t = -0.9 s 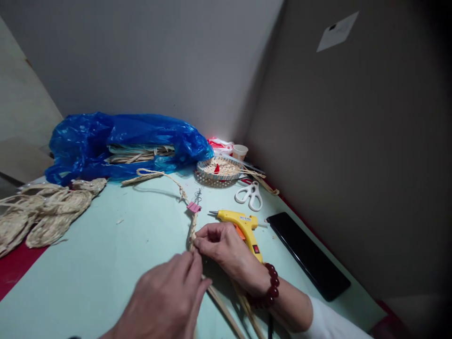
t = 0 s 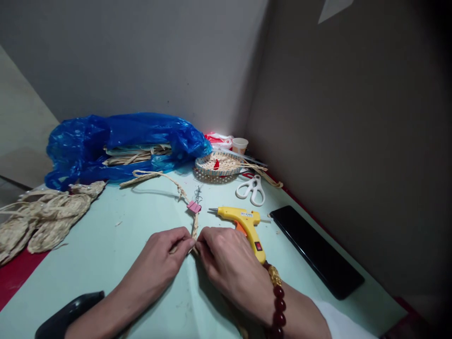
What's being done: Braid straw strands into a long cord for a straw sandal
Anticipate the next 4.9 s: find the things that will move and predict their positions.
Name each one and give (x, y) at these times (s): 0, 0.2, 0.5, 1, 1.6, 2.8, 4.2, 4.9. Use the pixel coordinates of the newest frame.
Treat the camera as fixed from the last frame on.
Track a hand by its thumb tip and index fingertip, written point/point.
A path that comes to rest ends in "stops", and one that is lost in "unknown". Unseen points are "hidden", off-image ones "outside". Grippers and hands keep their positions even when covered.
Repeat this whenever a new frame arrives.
right hand: (204, 243)/(206, 255) (206, 254)/(205, 259) (198, 257)/(192, 268) (191, 257)/(188, 269) (195, 275)/(187, 275) (195, 239)/(197, 249) (190, 239)/(192, 249) (191, 238)/(193, 247)

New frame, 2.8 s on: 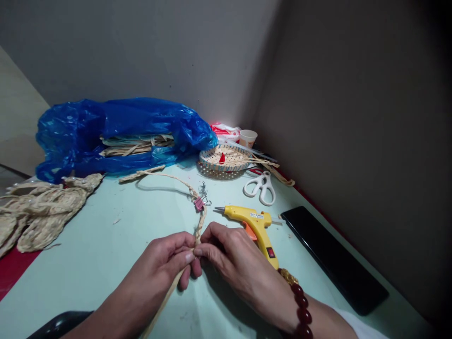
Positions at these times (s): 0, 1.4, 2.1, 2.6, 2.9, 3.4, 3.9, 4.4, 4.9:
braided straw cord: (201, 225) (201, 227) (196, 228) (196, 228) (193, 226) (193, 224) (191, 226) (188, 221) (188, 220)
right hand: (201, 245)/(204, 256) (196, 246)/(198, 257) (197, 245)/(200, 256) (205, 250)/(202, 236) (205, 247)/(203, 252) (203, 246)/(205, 257) (220, 225)/(217, 234) (202, 187)/(201, 189) (200, 200)/(195, 202)

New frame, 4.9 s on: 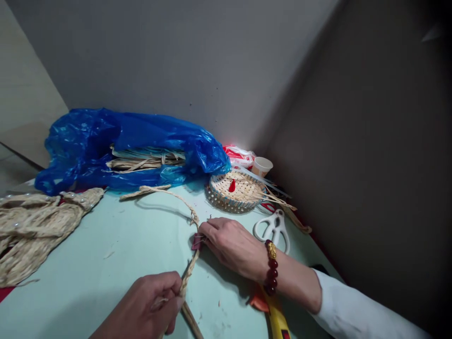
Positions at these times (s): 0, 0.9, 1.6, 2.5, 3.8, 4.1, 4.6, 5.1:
braided straw cord: (189, 269) (179, 248) (176, 242) (163, 227) hidden (181, 245) (177, 261) (177, 303)
pink binder clip: (196, 242) (192, 230) (196, 221) (210, 219) (190, 231) (189, 232) (191, 234) (202, 257)
left hand: (191, 295)/(175, 312) (186, 264)/(172, 282) (180, 264)/(168, 278) (157, 255)/(149, 273) unknown
right hand: (207, 242)/(200, 243) (202, 237)/(198, 231) (198, 224)/(203, 224) (209, 219)/(212, 221) (200, 231)/(202, 241) (199, 233)/(207, 242) (201, 236)/(195, 230) (184, 335)/outside

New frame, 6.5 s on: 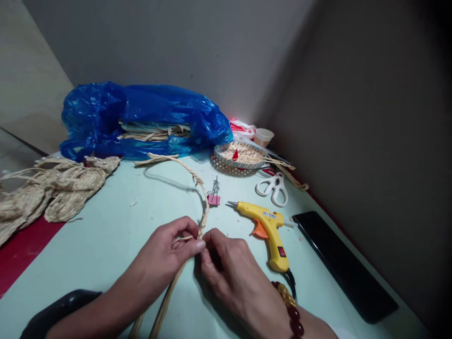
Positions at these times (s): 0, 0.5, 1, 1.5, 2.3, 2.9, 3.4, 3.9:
braided straw cord: (203, 221) (202, 221) (203, 221) (203, 221) (184, 209) (205, 222) stops
right hand: (204, 253)/(205, 261) (210, 244)/(210, 258) (207, 238)/(209, 253) (209, 246)/(209, 257) (191, 240)/(184, 256) (219, 240)/(216, 251) (210, 245)/(212, 243) (214, 243)/(210, 249)

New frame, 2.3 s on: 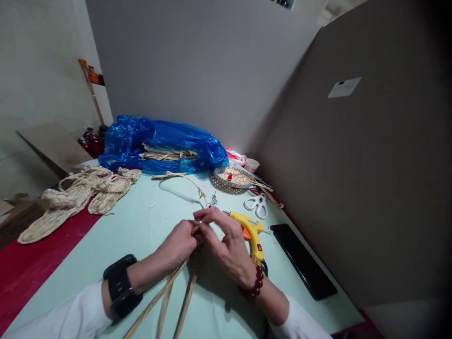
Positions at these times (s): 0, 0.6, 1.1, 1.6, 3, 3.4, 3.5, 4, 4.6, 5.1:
braided straw cord: (203, 203) (211, 217) stops
right hand: (206, 222)/(203, 229) (221, 224)/(219, 230) (212, 235)/(213, 234) (215, 235)/(212, 237) (216, 238)/(217, 245) (214, 230)/(214, 236) (215, 226)/(214, 234) (215, 234)/(211, 239) (212, 232)/(214, 243) (212, 233)/(215, 244)

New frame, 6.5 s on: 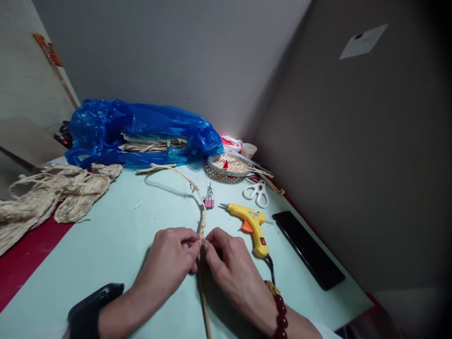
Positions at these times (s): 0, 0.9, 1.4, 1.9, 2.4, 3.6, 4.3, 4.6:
braided straw cord: (203, 222) (205, 215) (206, 212) (209, 208) (208, 198) (204, 185) (209, 188) (205, 186)
pink binder clip: (209, 202) (209, 202) (209, 202) (209, 202) (209, 202) (210, 182) stops
left hand: (201, 243)/(203, 255) (203, 236)/(200, 250) (207, 235)/(205, 241) (207, 227)/(201, 240) (203, 209)/(195, 225) (201, 191)/(199, 202) (202, 196)/(202, 206) (201, 194)/(199, 203)
right hand: (207, 242)/(207, 257) (207, 242)/(205, 254) (207, 237)/(205, 255) (200, 245)/(196, 243) (228, 182)/(223, 182) (212, 187)/(212, 185) (211, 183)/(222, 181) (211, 183)/(225, 179)

